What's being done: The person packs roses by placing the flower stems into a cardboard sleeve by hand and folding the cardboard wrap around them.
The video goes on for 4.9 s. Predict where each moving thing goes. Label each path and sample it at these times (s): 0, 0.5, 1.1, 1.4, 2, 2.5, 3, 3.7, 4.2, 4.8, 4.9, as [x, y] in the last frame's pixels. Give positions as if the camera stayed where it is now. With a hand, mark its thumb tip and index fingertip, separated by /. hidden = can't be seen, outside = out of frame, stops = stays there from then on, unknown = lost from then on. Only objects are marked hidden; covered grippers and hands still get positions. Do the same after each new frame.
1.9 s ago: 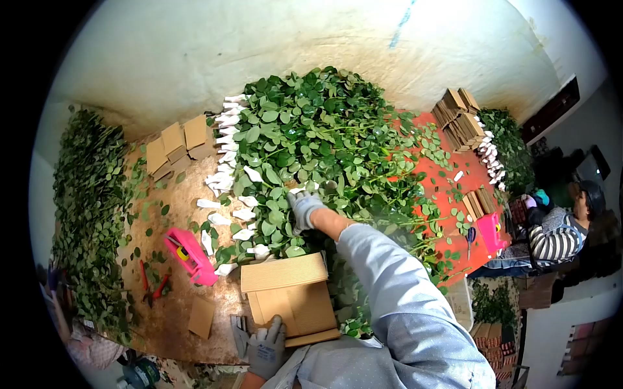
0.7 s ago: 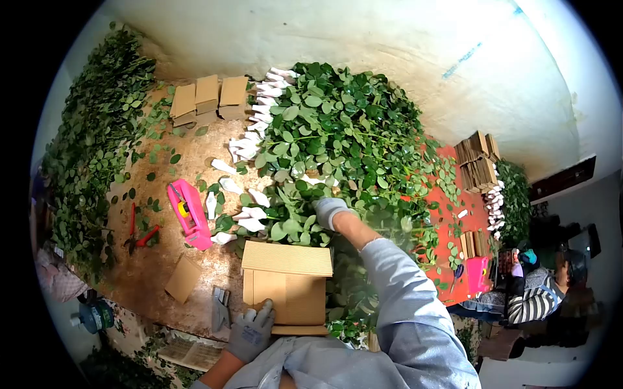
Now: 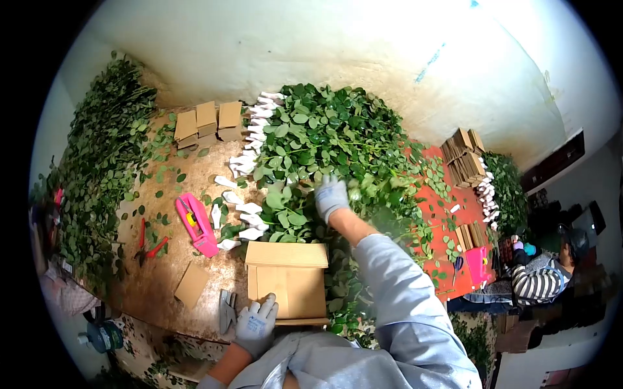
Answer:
leafy rose stem: [341, 185] [340, 170] [333, 173] [346, 166] [423, 172] [363, 288] [337, 295] [341, 288] [327, 293] [319, 311] [317, 311]
white mesh bud sleeve: hidden [243, 167] [233, 173] [249, 206] [274, 228] [261, 297] [267, 287] [276, 277] [271, 282] [266, 311] [266, 310]
left hand: [272, 323]/[273, 307] [273, 324]/[274, 307] [272, 326]/[273, 308] [275, 326]/[274, 308] [273, 326]/[275, 305] [266, 326]/[262, 310] [277, 325]/[274, 307] [274, 325]/[274, 307] [273, 325]/[273, 309] [253, 315]/[253, 305] [257, 316]/[256, 306]
right hand: [319, 194]/[321, 190] [343, 178]/[343, 169] [331, 186]/[337, 176] [346, 171]/[349, 155] [391, 184]/[392, 175] [360, 293]/[362, 287] [352, 311]/[356, 291] [364, 303]/[374, 283] [286, 287]/[288, 275] [284, 312]/[273, 302] [283, 312]/[273, 301]

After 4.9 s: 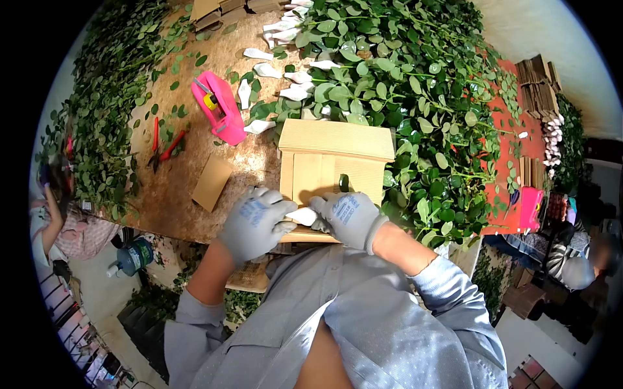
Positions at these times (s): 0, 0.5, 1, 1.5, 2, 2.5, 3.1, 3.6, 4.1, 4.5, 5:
leafy rose stem: [370, 222] [370, 222] [364, 222] [364, 226] [372, 221] [381, 222] [384, 226] [365, 233] stops
leafy rose stem: hidden hidden hidden hidden hidden [387, 54] [445, 77] [384, 200] [371, 203] stops
white mesh bud sleeve: hidden hidden hidden hidden hidden hidden [321, 64] [304, 196] [293, 198] [299, 202] [286, 197]
left hand: [289, 225]/[289, 210] [285, 224]/[283, 219] [215, 210]/[213, 206] [243, 269]/[236, 253] [309, 244]/[313, 231] [310, 241]/[315, 225] [309, 239]/[316, 226] [309, 241]/[315, 227] [310, 242]/[315, 227] [285, 213]/[287, 199] [269, 206]/[265, 202]
right hand: [324, 219]/[312, 203] [331, 218]/[314, 199] [329, 214]/[309, 197] [326, 223]/[315, 212] [326, 222]/[317, 210] [362, 53]/[362, 48] [425, 76]/[421, 63] [368, 210]/[364, 188] [318, 211]/[312, 199] [322, 204]/[313, 193] [322, 203]/[312, 191]

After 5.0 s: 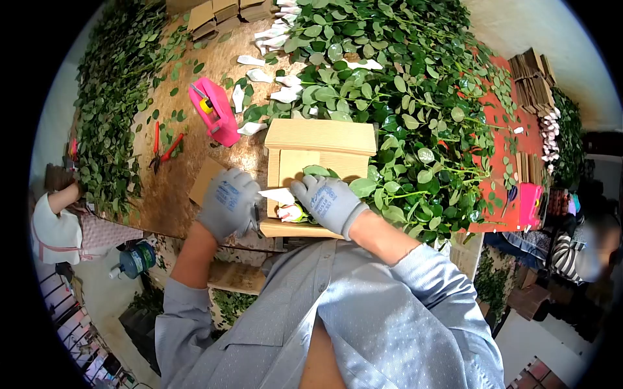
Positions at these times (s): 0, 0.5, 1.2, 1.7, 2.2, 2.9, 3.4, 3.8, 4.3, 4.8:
leafy rose stem: [358, 200] [361, 192] [372, 184] [366, 190] [364, 195] [357, 209] stops
leafy rose stem: hidden hidden hidden hidden hidden [365, 47] [360, 55] [393, 38] [473, 57] [452, 164]
white mesh bud sleeve: [277, 195] [228, 201] stops
white mesh bud sleeve: hidden hidden hidden hidden hidden [274, 26] [276, 35] [276, 23] [267, 122] [309, 172]
left hand: [256, 200]/[253, 196] [295, 234]/[297, 214] [291, 236]/[293, 222] [292, 235]/[292, 222] [291, 232]/[293, 221] [285, 235]/[290, 221] [282, 247]/[288, 232] [293, 219]/[299, 201] [298, 217]/[304, 198] [288, 229]/[292, 211]
right hand: [306, 197]/[297, 185] [303, 199]/[297, 187] [307, 196]/[300, 180] [308, 204]/[299, 194] [309, 207]/[296, 188] [318, 52]/[313, 35] [320, 45]/[319, 34] [351, 27]/[349, 24] [363, 80]/[379, 68] [386, 169]/[397, 153]

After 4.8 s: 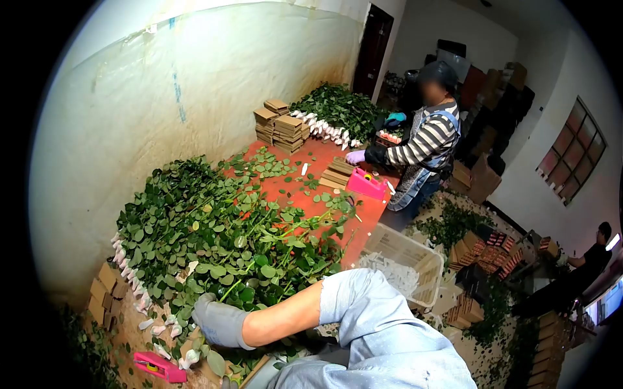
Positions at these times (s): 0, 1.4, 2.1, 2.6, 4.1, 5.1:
leafy rose stem: [237, 287] [241, 333] [241, 340] [240, 339] [218, 338] [242, 340]
white mesh bud sleeve: [189, 359] [216, 363] [222, 372] [222, 371] [200, 370] [200, 370]
left hand: outside/[232, 381] outside/[234, 384] [220, 388]/[212, 380] [209, 383]/[207, 382] [236, 385]/[220, 375] [224, 371]/[225, 363]
right hand: [212, 329]/[211, 316] [222, 357]/[217, 355] [222, 367]/[212, 366] [221, 364]/[214, 362] [209, 361]/[189, 350] [215, 372]/[208, 362]

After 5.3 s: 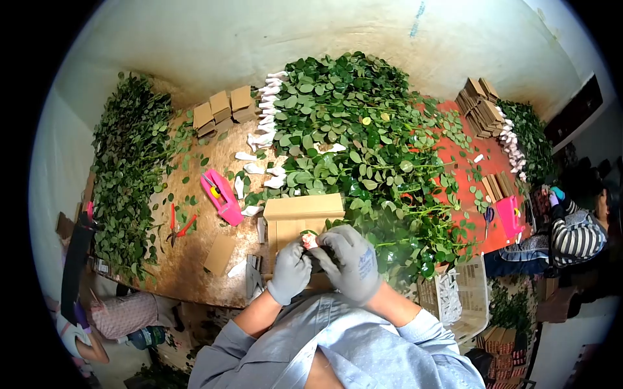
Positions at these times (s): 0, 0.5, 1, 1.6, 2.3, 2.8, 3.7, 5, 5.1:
left hand: [303, 257]/[315, 248] [307, 258]/[318, 244] [311, 257]/[325, 247] [314, 255]/[326, 242] [323, 250]/[330, 242] [323, 253]/[328, 247] [325, 255]/[327, 252] [324, 252]/[328, 249] [321, 249]/[326, 246]
right hand: [315, 251]/[323, 242] [321, 254]/[331, 246] [328, 251]/[333, 244] [329, 246]/[335, 240] [336, 244]/[339, 242] [465, 290]/[438, 306] [338, 253]/[339, 244] [332, 260]/[332, 253] [336, 265]/[337, 256]

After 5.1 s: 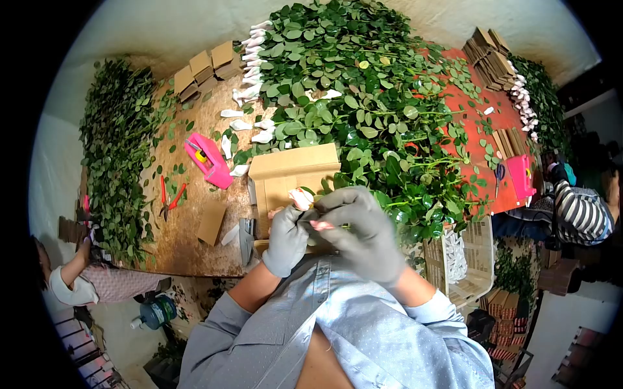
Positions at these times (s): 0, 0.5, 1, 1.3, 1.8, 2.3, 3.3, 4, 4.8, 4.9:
leafy rose stem: [360, 202] [351, 209] [342, 199] [344, 199] [346, 192] [342, 200] [351, 210] [348, 211] [330, 212] [330, 212]
left hand: [311, 211]/[318, 206] [305, 218]/[308, 217] [246, 221]/[246, 210] [248, 235]/[246, 226] [281, 245]/[275, 216] [279, 243]/[277, 222] [283, 246]/[272, 230] [286, 237]/[281, 222] [284, 230]/[282, 216] [284, 231]/[282, 218]
right hand: [325, 233]/[326, 223] [316, 222]/[311, 196] [291, 207]/[285, 195] [291, 213]/[286, 203] [285, 211]/[282, 203] [281, 221]/[272, 201] [278, 218]/[278, 204] [278, 217]/[279, 208] [315, 49]/[316, 46] [317, 52]/[317, 50]

